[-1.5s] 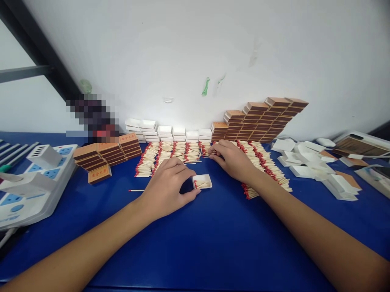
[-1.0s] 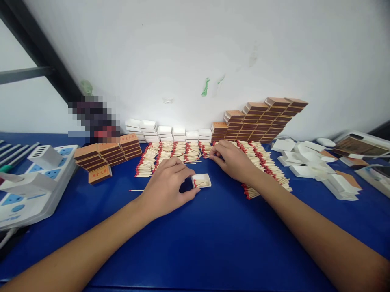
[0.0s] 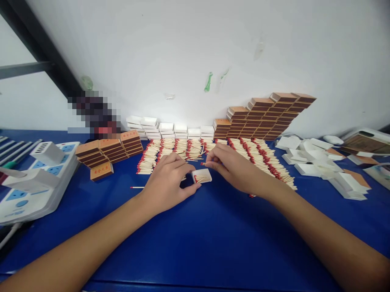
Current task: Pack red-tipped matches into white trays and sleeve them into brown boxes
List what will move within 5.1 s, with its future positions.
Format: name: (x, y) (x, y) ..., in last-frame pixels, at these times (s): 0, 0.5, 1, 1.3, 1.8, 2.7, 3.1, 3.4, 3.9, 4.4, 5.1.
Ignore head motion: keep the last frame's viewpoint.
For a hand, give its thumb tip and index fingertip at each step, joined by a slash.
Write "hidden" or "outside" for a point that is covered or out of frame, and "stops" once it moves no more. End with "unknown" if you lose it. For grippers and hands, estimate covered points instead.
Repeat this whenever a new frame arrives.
red-tipped match: hidden hidden (209, 155) (211, 158) (209, 161) (203, 175) hidden hidden hidden hidden hidden
right hand: (208, 161)/(211, 167) (208, 161)/(208, 163) (213, 154)/(213, 157) (215, 154)/(215, 159) (214, 158)/(217, 163) (208, 170)/(207, 174) (213, 156)/(212, 159) (215, 154)/(213, 155) (214, 153)/(213, 153) (213, 152)/(213, 156) (213, 156)/(213, 160)

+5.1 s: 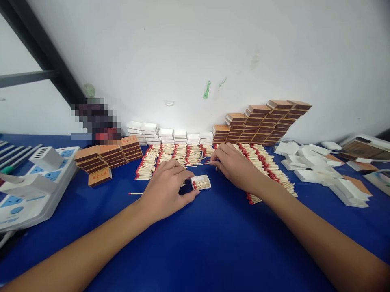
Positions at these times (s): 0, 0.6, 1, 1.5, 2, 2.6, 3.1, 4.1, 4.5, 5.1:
white matchbox tray: (201, 182) (200, 183) (199, 184) (201, 184) (202, 183) (201, 184) (201, 184) (200, 183) (187, 156) (175, 148)
red-tipped match: (209, 164) (200, 181) hidden hidden hidden hidden hidden hidden hidden hidden
red-tipped match: hidden hidden hidden (216, 168) (211, 161) (209, 165) (210, 165) hidden hidden hidden
left hand: (197, 189)/(195, 179) (197, 190)/(194, 181) (197, 189)/(195, 180) (198, 191)/(196, 180) (198, 191)/(196, 180) (197, 190)/(195, 180) (197, 189)/(195, 179) (197, 189)/(194, 181) (184, 164)/(179, 155) (172, 155)/(167, 146)
right hand: (212, 161)/(213, 165) (205, 178)/(204, 182) (205, 178)/(205, 182) (218, 164)/(218, 167) (214, 158)/(213, 162) (211, 161)/(212, 166) (218, 162)/(208, 160) (209, 179)/(203, 186) (200, 176)/(197, 179) (153, 198)/(156, 200)

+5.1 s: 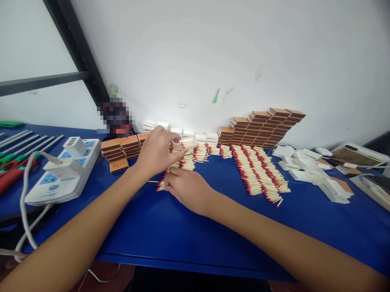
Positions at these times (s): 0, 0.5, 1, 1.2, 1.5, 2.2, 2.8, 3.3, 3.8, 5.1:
white matchbox tray: (188, 144) (193, 151) (196, 156) (194, 155) (195, 157) (196, 153) (195, 156) (205, 169) (203, 168) (195, 154)
red-tipped match: (154, 182) (154, 182) (181, 191) (181, 191) (187, 191) hidden hidden hidden hidden hidden
red-tipped match: hidden hidden hidden hidden hidden hidden (191, 181) (205, 165) hidden hidden
left hand: (185, 149)/(180, 142) (189, 156)/(185, 149) (192, 161)/(188, 154) (191, 160)/(188, 152) (191, 162)/(188, 154) (191, 159)/(188, 153) (190, 161)/(187, 155) (203, 176)/(200, 166) (201, 174)/(199, 166) (191, 160)/(187, 153)
right hand: (167, 185)/(169, 187) (195, 174)/(196, 176) (183, 190)/(184, 191) (184, 189)/(184, 190) (189, 187)/(192, 189) (196, 174)/(195, 175) (197, 177)/(197, 181) (210, 163)/(210, 165) (207, 166)/(207, 166) (193, 181)/(190, 179)

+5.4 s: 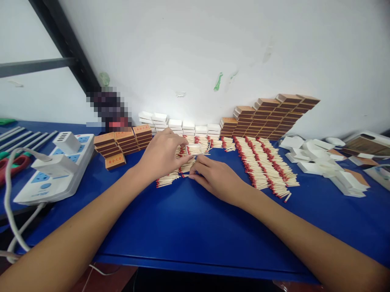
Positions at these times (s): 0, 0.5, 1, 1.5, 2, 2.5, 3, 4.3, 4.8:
red-tipped match: (186, 176) (187, 177) (190, 175) (201, 159) hidden hidden hidden hidden hidden
right hand: (193, 175)/(193, 176) (192, 178)/(193, 179) (197, 172)/(198, 174) (203, 161)/(203, 161) (194, 173)/(192, 174) (191, 175)/(189, 175) (192, 175)/(191, 177) (203, 164)/(203, 166) (198, 168)/(196, 168)

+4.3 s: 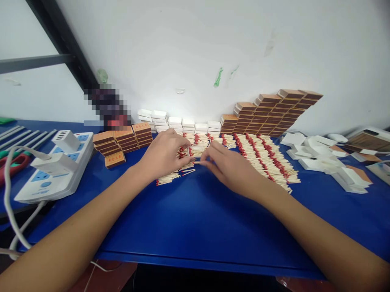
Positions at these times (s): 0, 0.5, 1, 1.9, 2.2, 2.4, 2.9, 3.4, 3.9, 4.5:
white matchbox tray: (197, 151) (197, 150) (196, 150) (198, 152) (199, 153) (197, 150) (202, 158) (195, 147) stops
red-tipped match: (189, 171) (189, 171) (190, 174) (198, 159) (203, 169) (205, 166) (204, 160) hidden hidden hidden
left hand: (192, 157)/(190, 149) (192, 156)/(190, 148) (191, 155)/(188, 148) (194, 158)/(192, 151) (197, 160)/(192, 151) (194, 157)/(189, 149) (201, 165)/(197, 155) (191, 153)/(187, 147) stops
right hand: (203, 162)/(203, 164) (198, 166)/(196, 166) (194, 172)/(196, 174) (200, 160)/(207, 160) (205, 158)/(207, 160) (204, 167)/(209, 166) (208, 157)/(208, 160) (193, 172)/(188, 171) (194, 171)/(193, 173) (193, 172)/(193, 173)

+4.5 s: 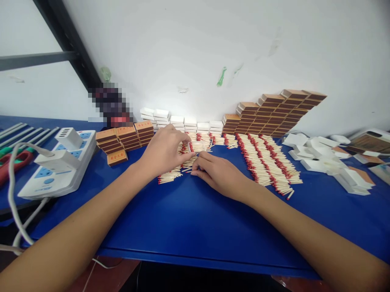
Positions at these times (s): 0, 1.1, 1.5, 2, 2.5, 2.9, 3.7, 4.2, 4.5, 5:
white matchbox tray: (198, 147) (198, 146) (198, 147) (198, 147) (198, 147) (198, 147) (199, 151) (198, 151) (203, 154) (206, 157)
red-tipped match: hidden (202, 174) (202, 174) (202, 174) (202, 174) (202, 174) (201, 172) (201, 172) (210, 157) hidden
left hand: (193, 153)/(190, 145) (195, 154)/(189, 146) (194, 154)/(189, 146) (194, 154)/(190, 145) (193, 154)/(189, 146) (195, 154)/(189, 145) (195, 157)/(192, 149) (195, 158)/(191, 150) (199, 163)/(196, 153) (202, 165)/(199, 154)
right hand: (195, 170)/(195, 172) (204, 174)/(204, 175) (203, 172)/(204, 174) (203, 169)/(207, 173) (209, 164)/(202, 164) (206, 167)/(207, 170) (208, 170)/(209, 175) (207, 169)/(208, 173) (213, 156)/(213, 159) (213, 156)/(210, 158)

